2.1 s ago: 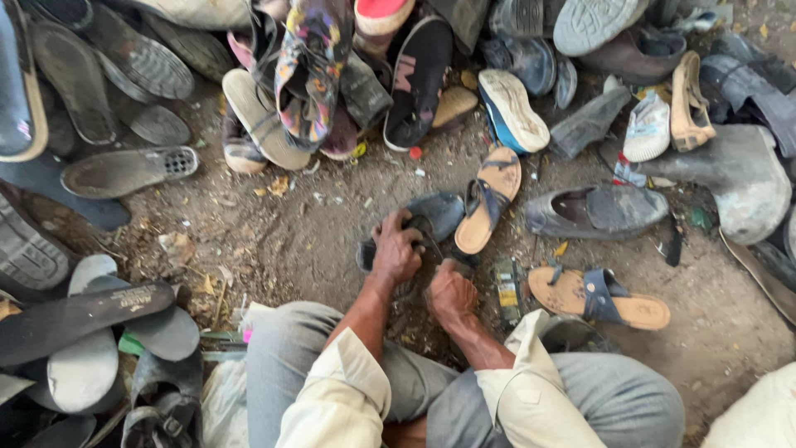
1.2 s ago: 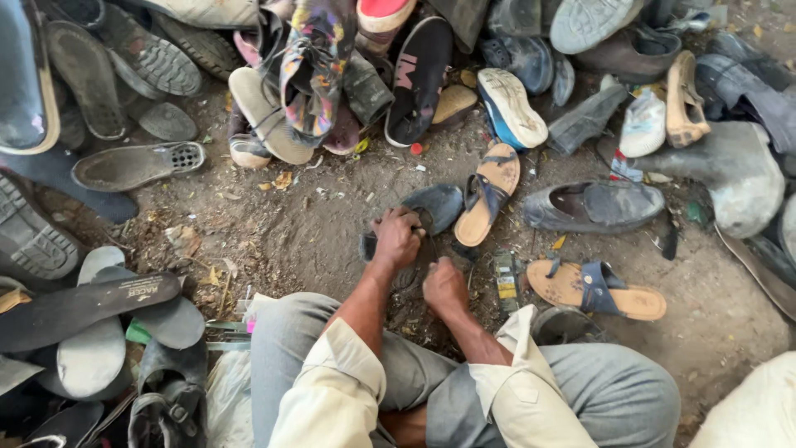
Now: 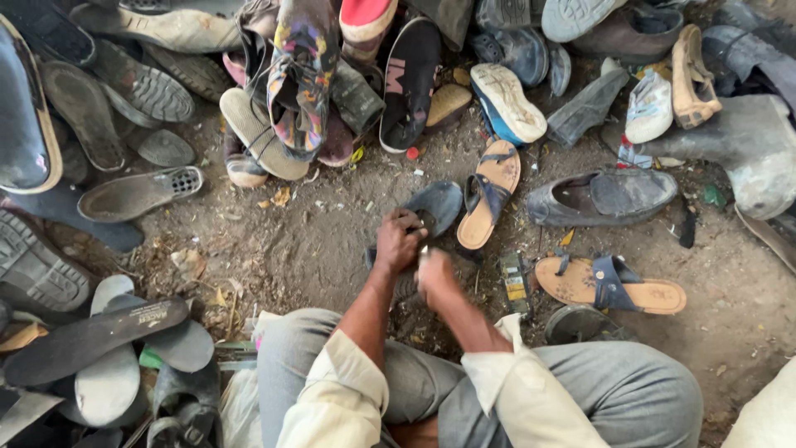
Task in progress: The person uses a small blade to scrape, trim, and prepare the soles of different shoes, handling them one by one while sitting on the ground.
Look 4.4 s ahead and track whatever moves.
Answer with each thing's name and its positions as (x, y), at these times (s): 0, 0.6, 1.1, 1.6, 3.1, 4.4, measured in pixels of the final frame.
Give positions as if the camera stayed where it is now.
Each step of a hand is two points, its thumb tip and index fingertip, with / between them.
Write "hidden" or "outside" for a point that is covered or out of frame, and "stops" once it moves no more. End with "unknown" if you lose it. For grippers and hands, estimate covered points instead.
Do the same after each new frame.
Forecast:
dark blue-grey shoe: (420, 219) (418, 210) (418, 206) (414, 207) (415, 206) (386, 209)
red-handled knife: (424, 253) (424, 250) (422, 263) (416, 261) (412, 287) (410, 289)
left hand: (424, 233)/(420, 226) (423, 227)/(420, 220) (423, 222)/(420, 215) (423, 221)/(419, 214) (420, 205)/(416, 205) (415, 227)/(412, 211)
right hand: (424, 256)/(421, 263) (423, 251)/(418, 258) (422, 261)/(427, 267) (419, 272)/(423, 269) (409, 297)/(408, 298) (410, 296)/(413, 302)

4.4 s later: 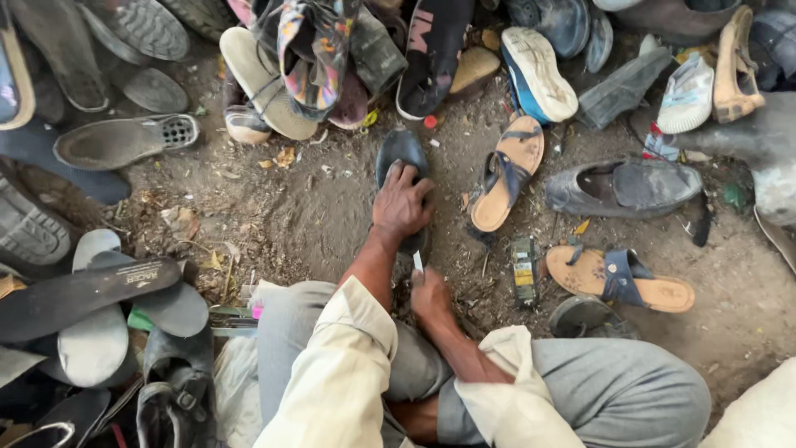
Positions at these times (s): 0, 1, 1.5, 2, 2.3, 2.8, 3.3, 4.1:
dark blue-grey shoe: (403, 180) (407, 175) (407, 179) (407, 174) (403, 175) (406, 175) (383, 195) (376, 204)
red-handled knife: (418, 265) (434, 257) (434, 263) (430, 266) (426, 261) (431, 253) (445, 238) (465, 235)
left hand: (432, 203)/(431, 185) (419, 182)/(420, 178) (422, 193)/(417, 179) (422, 189)/(418, 180) (422, 187)/(418, 179) (422, 184)/(417, 178) (425, 242)/(450, 216) (445, 221)/(440, 198)
right hand: (417, 272)/(419, 277) (423, 268)/(419, 276) (436, 275)/(428, 281) (428, 273)/(428, 282) (427, 263)/(428, 270) (428, 256)/(430, 255) (448, 238)/(446, 238) (467, 241)/(469, 252)

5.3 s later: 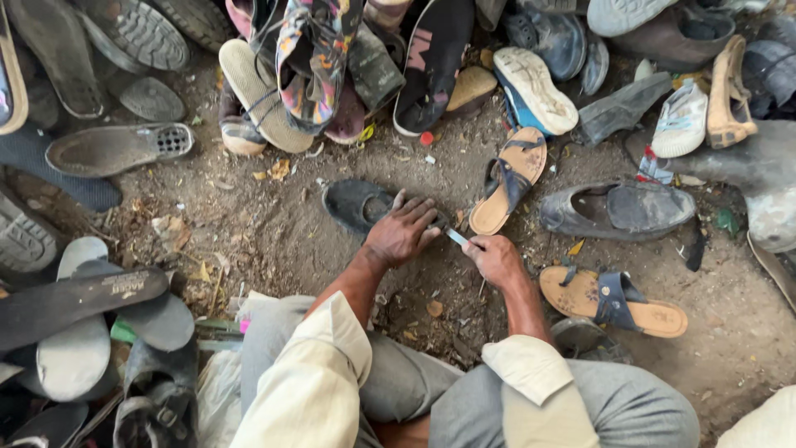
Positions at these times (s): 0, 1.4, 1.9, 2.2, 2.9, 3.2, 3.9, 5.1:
dark blue-grey shoe: (371, 209) (369, 215) (376, 239) (381, 239) (393, 241) (398, 240) (403, 243) (391, 245)
red-handled knife: (460, 240) (437, 252) (449, 231) (442, 252) (436, 262) (439, 256) (444, 249) (427, 260)
left hand: (436, 233)/(433, 209) (438, 224)/(432, 205) (441, 211)/(427, 209) (440, 209)/(428, 207) (431, 196)/(422, 207) (425, 194)/(418, 207) (440, 210)/(428, 192) (451, 222)/(428, 199)
right hand: (463, 246)/(466, 249) (433, 253)/(437, 262) (448, 235)/(449, 242) (439, 256)/(442, 264) (432, 273)/(436, 280) (438, 269)/(443, 278) (447, 258)/(446, 262) (428, 263)/(427, 274)

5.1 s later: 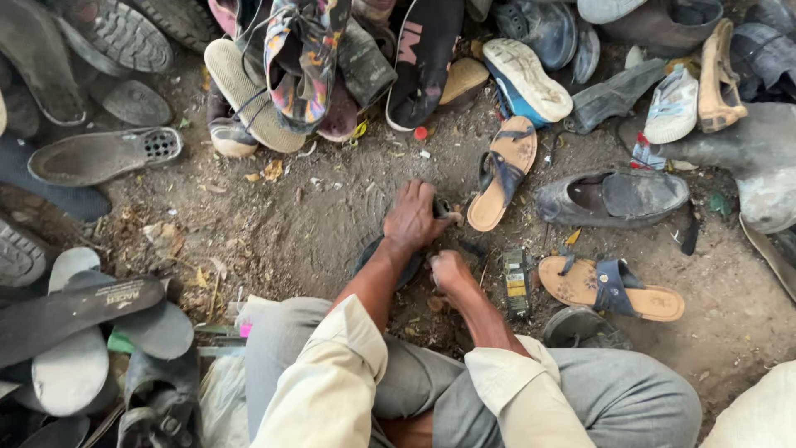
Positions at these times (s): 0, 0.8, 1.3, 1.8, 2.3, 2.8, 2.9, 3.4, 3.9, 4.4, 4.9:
dark blue-grey shoe: (396, 245) (405, 245) (405, 237) (407, 238) (368, 215) (370, 213) (368, 213) (364, 249) (360, 247) (357, 244) (375, 245)
red-handled knife: (432, 256) (436, 250) (427, 292) (422, 302) (435, 254) (428, 276) (420, 270) (440, 237) (433, 260) (417, 265) (411, 267)
left hand: (455, 218)/(430, 196) (439, 203)/(419, 162) (429, 192)/(416, 164) (425, 186)/(406, 162) (436, 234)/(429, 224) (435, 230)/(424, 211) (434, 225)/(420, 212) (435, 240)/(430, 207) (425, 225)/(418, 213) (422, 219)/(416, 212) (414, 194)/(409, 192)
right hand: (433, 260)/(433, 270) (434, 246)/(439, 251) (428, 293)/(436, 303) (424, 305)/(432, 311) (432, 255)/(439, 262) (428, 280)/(431, 290) (419, 269)/(425, 277) (438, 239)/(444, 236) (436, 270)/(439, 277) (419, 271)/(422, 279) (413, 273)/(417, 278)

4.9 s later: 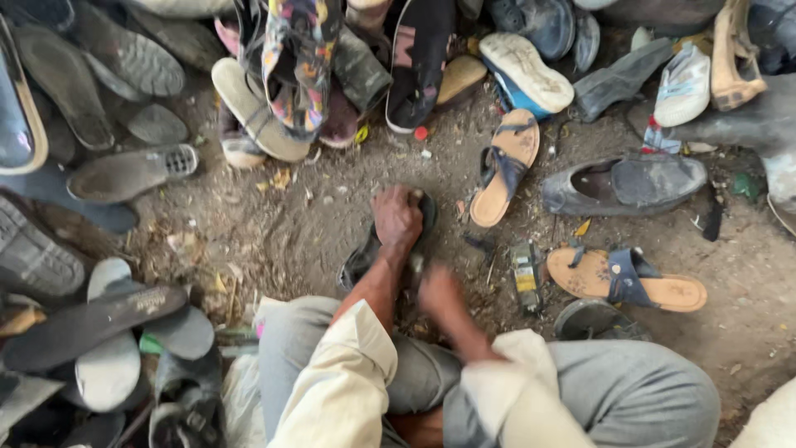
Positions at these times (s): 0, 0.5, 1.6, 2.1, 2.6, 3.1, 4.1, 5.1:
dark blue-grey shoe: (379, 246) (361, 204) hidden hidden hidden hidden hidden hidden
red-handled knife: (419, 268) (421, 249) (557, 227) (554, 205) (597, 202) (467, 221) (460, 247) (441, 247)
tan sandal with navy straps: (505, 168) (505, 168) (505, 168) (505, 168) (516, 152) (428, 202) (435, 207) (424, 201)
left hand: (414, 194)/(410, 193) (343, 153)/(346, 152) (375, 257)/(368, 227) (257, 154)/(241, 137) (535, 184)/(527, 160) (439, 228)/(430, 207) (435, 226)/(433, 219) (435, 221)/(428, 215)
right hand: (421, 274)/(425, 278) (427, 259)/(433, 266) (555, 250)/(552, 251) (548, 227)/(541, 230) (587, 222)/(585, 209) (479, 236)/(475, 230) (464, 258)/(464, 261) (440, 252)/(439, 259)

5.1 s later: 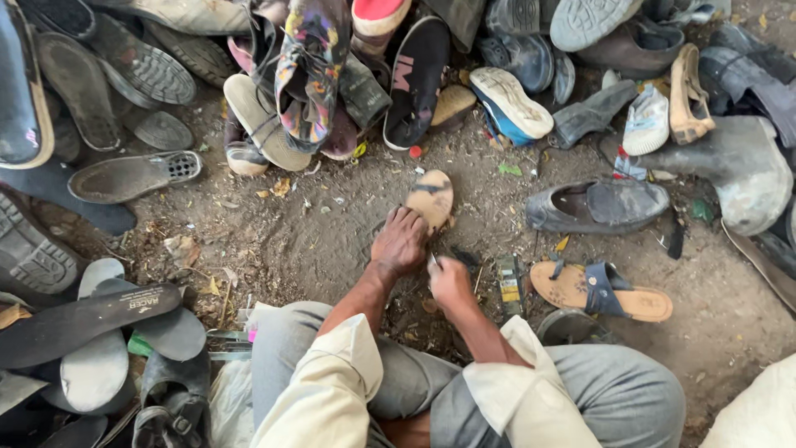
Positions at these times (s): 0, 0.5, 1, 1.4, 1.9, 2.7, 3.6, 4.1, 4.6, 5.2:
red-handled knife: (434, 260) (430, 261) (425, 253) (423, 248) (428, 260) (436, 242) (430, 226) (422, 242) (414, 237) (411, 246)
tan sandal with navy straps: (420, 215) (408, 214) (403, 221) (405, 223) (406, 223) (407, 221) (424, 206) (423, 225) stops
left hand: (430, 234)/(424, 228) (421, 229)/(417, 225) (422, 226)/(415, 218) (415, 239)/(412, 223) (418, 231)/(415, 219) (382, 175)/(369, 180) (409, 217)/(403, 207) (410, 209)/(413, 205) (419, 218)/(418, 215) (430, 222)/(422, 213)
right hand: (433, 265)/(432, 272) (426, 264)/(428, 267) (428, 259)/(427, 261) (423, 253)/(420, 259) (430, 267)/(428, 267) (437, 257)/(435, 265) (424, 230)/(429, 234) (432, 249)/(422, 256) (410, 239)/(408, 245) (410, 244)/(409, 251)

